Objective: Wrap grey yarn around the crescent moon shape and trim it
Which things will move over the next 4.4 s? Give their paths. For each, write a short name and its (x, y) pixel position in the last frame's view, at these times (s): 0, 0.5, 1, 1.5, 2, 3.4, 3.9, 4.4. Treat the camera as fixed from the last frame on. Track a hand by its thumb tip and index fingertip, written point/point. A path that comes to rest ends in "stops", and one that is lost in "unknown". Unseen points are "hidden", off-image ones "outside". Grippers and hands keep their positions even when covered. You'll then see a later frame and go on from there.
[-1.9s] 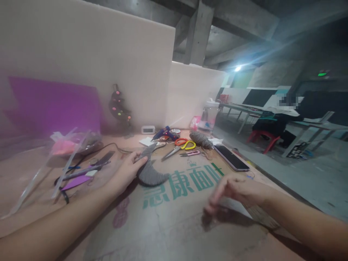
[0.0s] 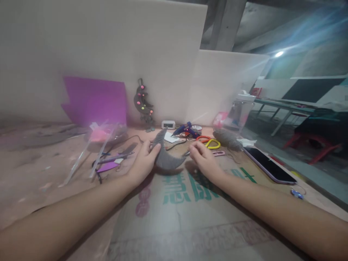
grey yarn-wrapped crescent moon: (164, 158) (168, 157) (170, 156) (172, 155) (170, 157) (171, 165) (174, 172) (174, 174)
small red thread snips: (217, 154) (217, 154) (217, 154) (217, 154) (210, 153) (184, 160) stops
left hand: (162, 145)/(161, 144) (164, 148)/(168, 154) (170, 152)/(170, 160) (171, 153)/(172, 160) (170, 151)/(171, 160) (169, 159)/(170, 157) (177, 161)/(178, 161) (176, 162)/(178, 163)
right hand: (188, 145)/(189, 151) (177, 164)/(177, 169) (178, 160)/(180, 168) (182, 155)/(180, 163) (213, 156)/(211, 155) (186, 162)/(178, 155) (190, 161)/(181, 151) (186, 164)/(178, 152)

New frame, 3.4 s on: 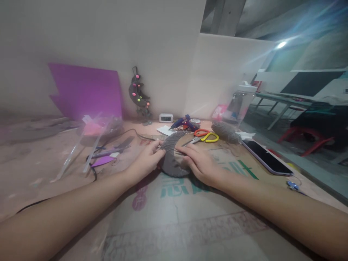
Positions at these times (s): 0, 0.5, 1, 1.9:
grey yarn-wrapped crescent moon: (169, 158) (172, 165) stops
left hand: (167, 152)/(168, 150) (175, 154)/(176, 154) stops

